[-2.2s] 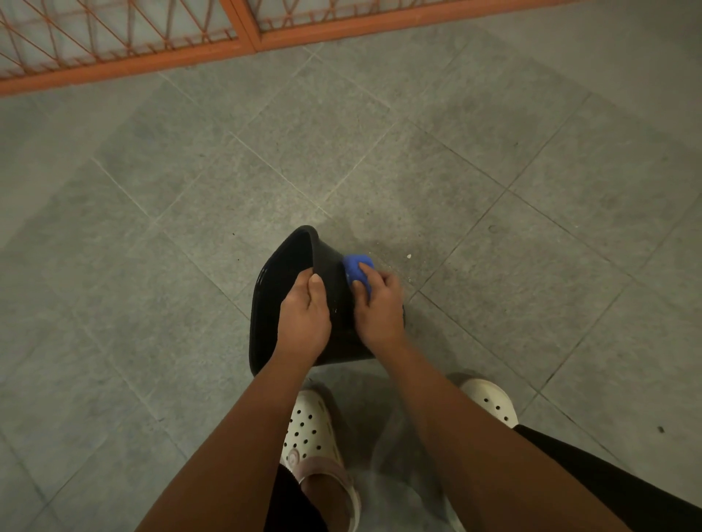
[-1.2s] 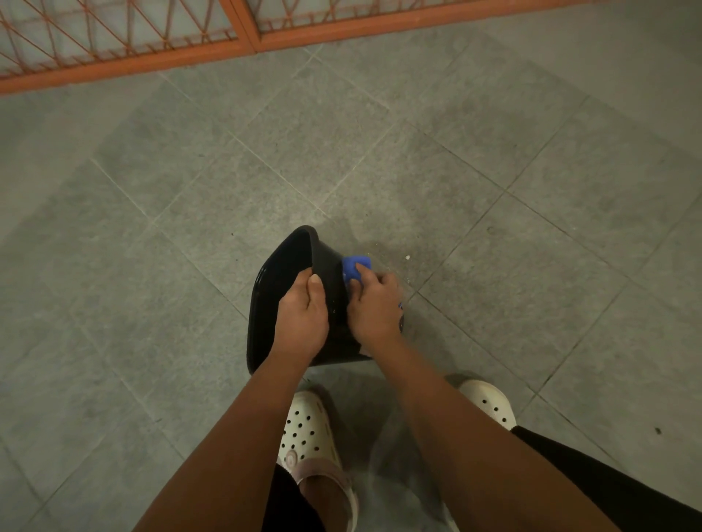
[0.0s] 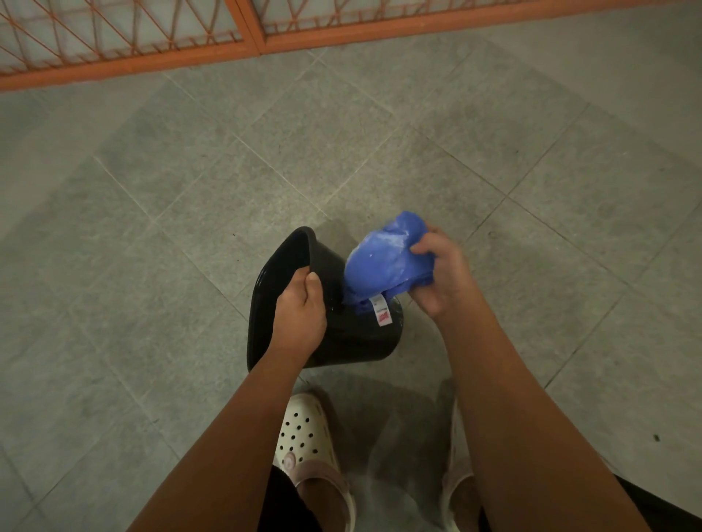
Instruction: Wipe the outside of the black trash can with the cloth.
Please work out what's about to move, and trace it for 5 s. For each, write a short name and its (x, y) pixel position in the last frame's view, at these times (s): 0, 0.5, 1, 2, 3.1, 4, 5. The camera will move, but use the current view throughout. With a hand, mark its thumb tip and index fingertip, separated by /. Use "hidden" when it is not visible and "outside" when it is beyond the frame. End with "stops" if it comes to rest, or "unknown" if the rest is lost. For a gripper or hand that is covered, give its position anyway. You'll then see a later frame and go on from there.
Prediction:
blue cloth: (386, 261) (395, 292) (386, 287) (353, 300) (340, 281) (356, 291) (399, 303)
left hand: (312, 269)/(323, 268) (314, 268)/(326, 267) (313, 266)/(327, 267) (305, 262)/(323, 265) (305, 266)/(323, 272) (302, 273)/(309, 277) (304, 260)/(310, 266)
right hand: (408, 249)/(400, 233) (402, 296)/(404, 263) (381, 292)/(394, 268) (347, 316)/(349, 292) (327, 295)/(324, 271) (347, 301)/(347, 279) (392, 316)/(399, 287)

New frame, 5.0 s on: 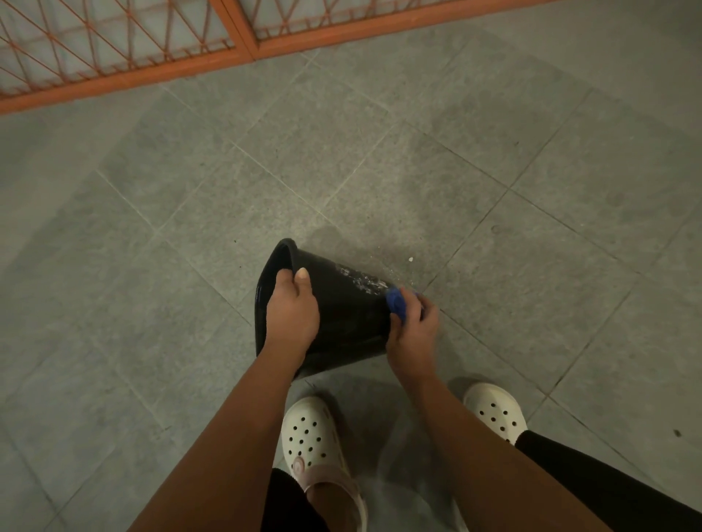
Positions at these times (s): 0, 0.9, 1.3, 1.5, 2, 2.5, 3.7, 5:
blue cloth: (400, 304) (400, 296) (404, 293) (389, 289) (378, 286) (385, 284) (380, 293) (377, 281)
left hand: (299, 265)/(307, 271) (293, 280)/(294, 272) (296, 281)/(297, 271) (303, 279)/(304, 269) (308, 275)/(305, 264) (312, 277)/(306, 255) (317, 281)/(310, 252) (329, 292)/(323, 260)
right hand: (394, 317)/(400, 288) (391, 308)/(403, 281) (402, 298)/(412, 275) (383, 305)/(390, 279) (378, 298)/(382, 269) (386, 292)/(391, 267) (374, 310)/(384, 283) (375, 292)/(385, 269)

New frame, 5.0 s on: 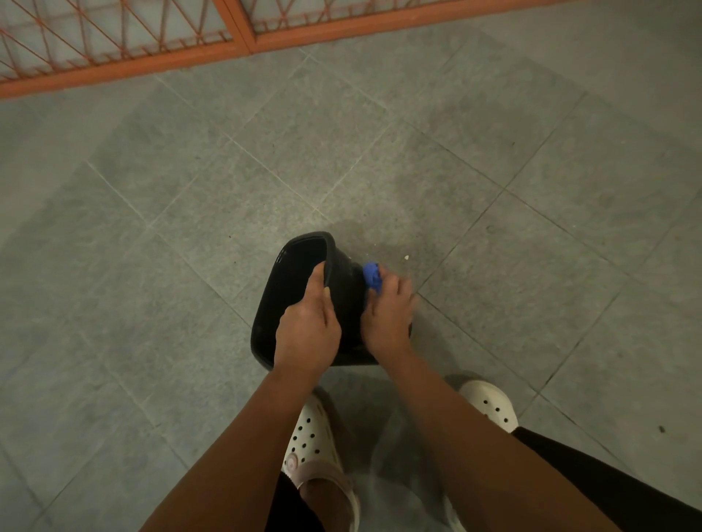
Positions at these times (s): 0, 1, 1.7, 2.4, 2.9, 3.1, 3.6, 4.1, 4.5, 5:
black trash can: (329, 305) (327, 304) (335, 321) (334, 312) (335, 312) (336, 313) (336, 316) (332, 318) (331, 309) (331, 309)
blue cloth: (374, 277) (345, 275) (341, 291) (355, 295) (344, 278) (343, 268) (363, 288) (362, 292) (344, 293) (352, 292)
left hand: (327, 288)/(320, 255) (321, 285)/(315, 251) (309, 273)/(333, 288) (303, 275)/(321, 282) (322, 288)/(331, 287) (320, 288)/(328, 285) (322, 294)/(334, 282) (301, 279)/(323, 291) (291, 276)/(305, 274) (288, 278)/(299, 276)
right hand: (372, 289)/(382, 265) (338, 299)/(340, 267) (340, 321)/(334, 285) (352, 318)/(355, 285) (343, 293)/(341, 268) (345, 280)/(344, 254) (362, 306)/(366, 277) (351, 310)/(363, 278) (341, 316)/(343, 278) (350, 323)/(349, 279)

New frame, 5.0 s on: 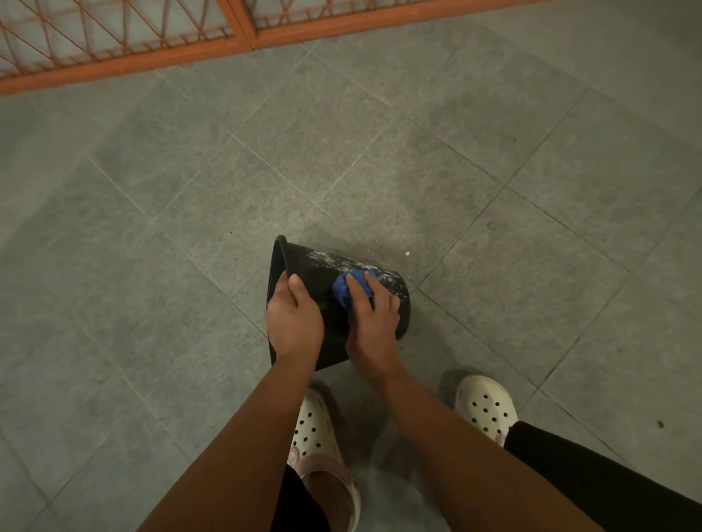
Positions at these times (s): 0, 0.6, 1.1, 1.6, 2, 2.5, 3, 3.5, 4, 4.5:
blue cloth: (353, 287) (378, 289) (376, 294) (361, 295) (372, 287) (375, 287) (388, 289) (389, 291) (381, 293) (373, 289)
right hand: (351, 318)/(351, 274) (366, 308)/(382, 275) (346, 304)/(371, 281) (354, 307)/(358, 294) (366, 291)/(378, 284) (372, 293)/(380, 275) (385, 295)/(404, 277) (381, 306)/(399, 279) (374, 306)/(384, 283) (371, 304)/(374, 284)

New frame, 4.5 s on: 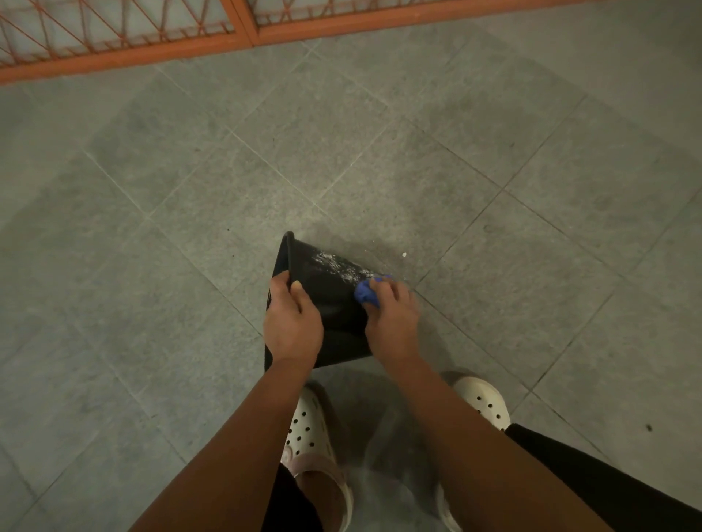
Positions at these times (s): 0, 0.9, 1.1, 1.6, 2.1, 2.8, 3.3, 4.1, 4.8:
black trash can: (331, 305) (336, 310) (332, 298) (327, 299) (324, 300) stops
blue cloth: (370, 291) (387, 292) (389, 290) (384, 301) (384, 305) (386, 288) (380, 288) (358, 282) (353, 292)
left hand: (297, 281)/(292, 271) (301, 282)/(292, 264) (306, 280)/(291, 255) (306, 268)/(306, 268) (302, 273)/(292, 259) (305, 274)/(300, 262) (293, 271)/(286, 260) stops
right hand: (368, 305)/(372, 285) (385, 300)/(398, 289) (383, 301)/(394, 283) (377, 318)/(387, 296) (380, 318)/(391, 296) (390, 295)/(394, 279) (381, 297)/(387, 276) (358, 296)/(359, 272) (348, 306)/(351, 279)

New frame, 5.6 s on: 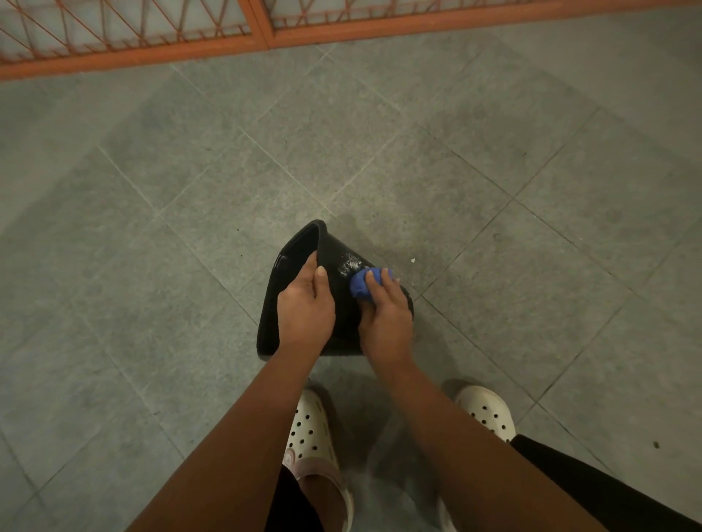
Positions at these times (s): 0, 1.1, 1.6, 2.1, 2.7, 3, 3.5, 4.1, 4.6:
black trash can: (333, 297) (333, 303) (335, 306) (336, 310) (335, 310) (336, 310) (337, 314) (339, 311) (336, 299)
blue cloth: (369, 283) (342, 280) (363, 285) (361, 277) (360, 282) (366, 274) (351, 266) (356, 289) (360, 267)
left hand: (317, 266)/(319, 248) (311, 275)/(316, 256) (314, 268)/(327, 274) (318, 272)/(323, 262) (320, 275)/(325, 270) stops
right hand: (366, 296)/(372, 269) (340, 293)/(339, 271) (365, 303)/(364, 273) (362, 291)/(358, 265) (357, 295)/(358, 266) (368, 285)/(373, 262) (355, 273)/(354, 250) (358, 308)/(355, 278) (360, 282)/(356, 255)

